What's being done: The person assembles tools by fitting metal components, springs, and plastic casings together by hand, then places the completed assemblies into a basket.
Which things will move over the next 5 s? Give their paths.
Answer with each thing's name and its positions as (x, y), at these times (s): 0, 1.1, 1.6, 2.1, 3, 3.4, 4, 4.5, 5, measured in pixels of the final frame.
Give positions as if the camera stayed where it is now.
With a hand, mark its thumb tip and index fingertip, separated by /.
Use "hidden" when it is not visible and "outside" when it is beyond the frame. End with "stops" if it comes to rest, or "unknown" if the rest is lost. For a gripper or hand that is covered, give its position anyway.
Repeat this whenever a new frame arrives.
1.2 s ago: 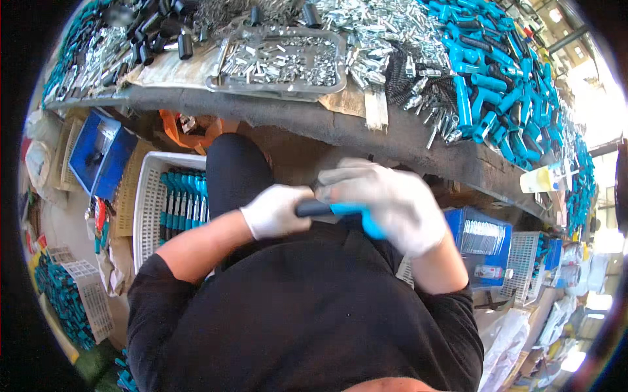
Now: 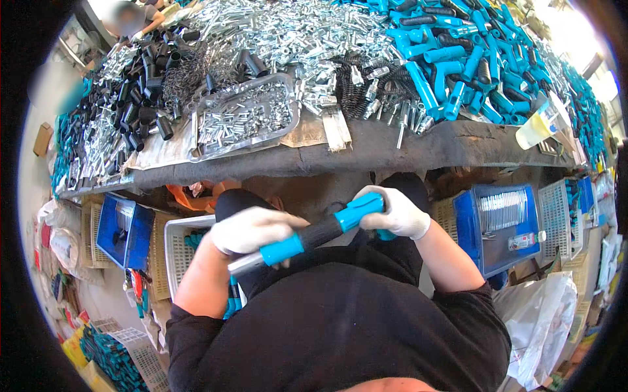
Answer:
teal and black tool with metal barrel: (316, 234) (293, 208) (297, 242) (293, 232) (298, 238) (303, 237) (299, 236) (293, 238) (298, 239)
small silver metal nozzle fitting: (379, 73) (375, 62) (359, 201) (361, 220) (352, 226) (363, 218) (348, 231) (344, 230) (349, 215)
left hand: (292, 242)/(303, 221) (288, 168)/(307, 173) (322, 236)/(327, 234) (316, 233)/(312, 223) (325, 245)/(319, 234) (327, 247)/(322, 234) (321, 247)/(317, 235) (317, 247)/(315, 229) (321, 253)/(324, 237)
right hand: (357, 225)/(353, 207) (371, 70)/(377, 60) (348, 219)/(345, 202) (340, 232)/(340, 209) (346, 232)/(341, 219) (349, 219)/(348, 207) (342, 237)/(339, 220) (331, 247)/(334, 221) (329, 244)/(329, 216)

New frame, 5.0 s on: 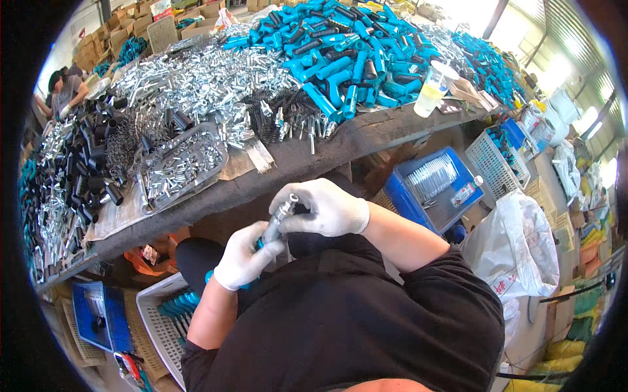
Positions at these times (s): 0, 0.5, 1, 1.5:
teal and black tool with metal barrel: (258, 246) (237, 218) (284, 220) (277, 221)
small silver metal nozzle fitting: (290, 202) (157, 212) hidden hidden
left hand: (281, 250)/(279, 238) (180, 206)/(195, 204) (246, 221)/(250, 222) (243, 220)/(248, 223)
right hand: (284, 232)/(276, 211) (294, 240)/(274, 207) (304, 220)/(303, 207) (294, 218)/(294, 208)

